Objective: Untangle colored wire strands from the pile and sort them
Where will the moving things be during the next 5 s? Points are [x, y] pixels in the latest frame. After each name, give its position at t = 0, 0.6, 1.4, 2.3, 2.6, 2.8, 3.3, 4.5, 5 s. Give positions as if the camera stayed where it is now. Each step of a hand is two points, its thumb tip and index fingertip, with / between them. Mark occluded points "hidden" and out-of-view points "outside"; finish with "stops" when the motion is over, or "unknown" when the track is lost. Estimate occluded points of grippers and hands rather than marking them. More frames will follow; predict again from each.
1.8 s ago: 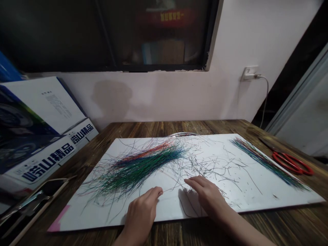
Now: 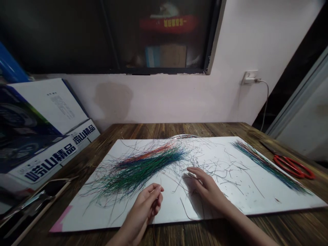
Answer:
thin red wire strands: [170, 191] [170, 192] [171, 193] [172, 193] [172, 192] [173, 194] [172, 199] [177, 206] [177, 208]
left hand: [165, 186]/[163, 192] [164, 188]/[163, 194] [165, 191]/[163, 198] [168, 190]/[166, 197] [167, 189]/[166, 195] [168, 189]/[167, 196] [174, 196]/[171, 203] [177, 208]/[172, 214] [180, 212]/[175, 217]
right hand: [194, 179]/[187, 171] [202, 169]/[199, 156] [198, 174]/[194, 160] [200, 175]/[202, 154] [200, 182]/[195, 160] [197, 189]/[188, 173] [190, 214]/[177, 203] [182, 204]/[180, 208] [179, 208]/[180, 210]

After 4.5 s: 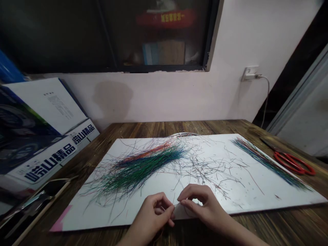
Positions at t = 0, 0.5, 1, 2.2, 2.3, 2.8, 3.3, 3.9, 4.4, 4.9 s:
thin red wire strands: [177, 204] [176, 207] [177, 205] [178, 207] [179, 207] [180, 202] [182, 201] [186, 196] [187, 203] [181, 210]
left hand: [177, 207]/[171, 213] [179, 210]/[174, 216] [179, 208]/[175, 214] [182, 209]/[177, 214] [182, 209]/[178, 213] [180, 207]/[184, 217] [178, 204]/[179, 225] [181, 212]/[182, 223] [182, 224]/[184, 243] [180, 211]/[184, 232]
right hand: [181, 203]/[179, 206] [178, 207]/[179, 209] [180, 205]/[180, 207] [179, 209]/[179, 209] [180, 206]/[180, 207] [187, 191]/[187, 195] [196, 189]/[198, 193] [201, 176]/[202, 178] [198, 178]/[200, 184] [185, 200]/[189, 206]

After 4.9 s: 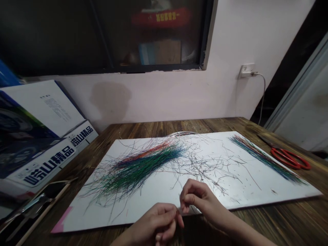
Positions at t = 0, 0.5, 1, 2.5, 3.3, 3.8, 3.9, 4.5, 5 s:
thin red wire strands: [179, 208] [166, 184] [166, 182] [175, 193] [169, 184] [168, 181] stops
left hand: [179, 208]/[182, 228] [166, 190]/[164, 202] [164, 191]/[164, 200] [174, 199]/[179, 209] [170, 193]/[175, 200] [169, 191]/[173, 196] stops
right hand: [183, 198]/[187, 204] [186, 212]/[190, 208] [197, 217]/[198, 217] [183, 196]/[187, 196] [201, 169]/[205, 171] [214, 156]/[214, 151] [208, 164]/[206, 158] [208, 166]/[204, 169] [213, 156]/[209, 154]

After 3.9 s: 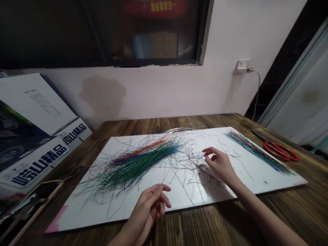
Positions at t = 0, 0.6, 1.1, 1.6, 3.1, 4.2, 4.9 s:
thin red wire strands: [165, 176] [164, 176] [164, 177] [164, 175] [172, 192] [172, 190] hidden
left hand: [165, 185]/[169, 191] [164, 185]/[169, 191] [164, 185]/[169, 191] [164, 186]/[168, 190] [175, 196]/[180, 208] [171, 207]/[168, 225] unknown
right hand: [205, 158]/[203, 153] [204, 160]/[200, 163] [209, 151]/[206, 149] [224, 142]/[221, 137] [181, 192]/[170, 187] [181, 176]/[172, 175] [134, 155]/[135, 151]

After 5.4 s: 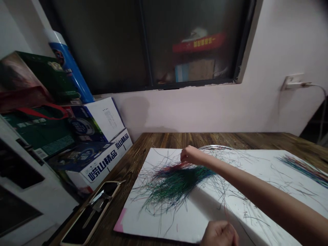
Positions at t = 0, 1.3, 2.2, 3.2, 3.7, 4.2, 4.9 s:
thin red wire strands: hidden [231, 209] hidden [233, 217] [231, 213] [228, 205] [232, 206]
single thin red wire strand: hidden hidden hidden [176, 164] [193, 138] [250, 204] [234, 212]
right hand: [179, 161]/[179, 159] [201, 161]/[197, 164] [175, 167]/[174, 164] [173, 164]/[172, 161] [191, 139]/[192, 141] [248, 202]/[250, 201] [238, 219]/[240, 222]

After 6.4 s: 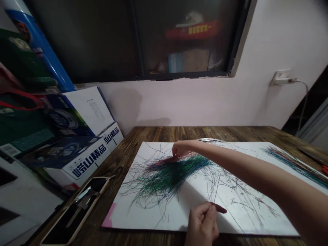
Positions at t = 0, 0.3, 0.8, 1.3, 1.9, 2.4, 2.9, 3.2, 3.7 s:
thin red wire strands: [213, 190] [218, 197] [218, 199] [213, 194] [199, 183] [201, 185] [200, 184] [197, 181] [199, 183]
left hand: [215, 202]/[225, 214] [216, 204]/[227, 221] [218, 207]/[230, 224] [212, 202]/[222, 218] [201, 196]/[208, 198] [202, 197]/[210, 199] [202, 197]/[212, 201] [200, 194]/[209, 199] [202, 195]/[212, 202]
right hand: [169, 153]/[168, 151] [174, 159]/[173, 157] [175, 161]/[174, 159] [171, 156]/[170, 153] [175, 153]/[176, 150] [175, 156]/[175, 153] [175, 153]/[174, 150] [176, 153]/[175, 151] [176, 155]/[176, 152]

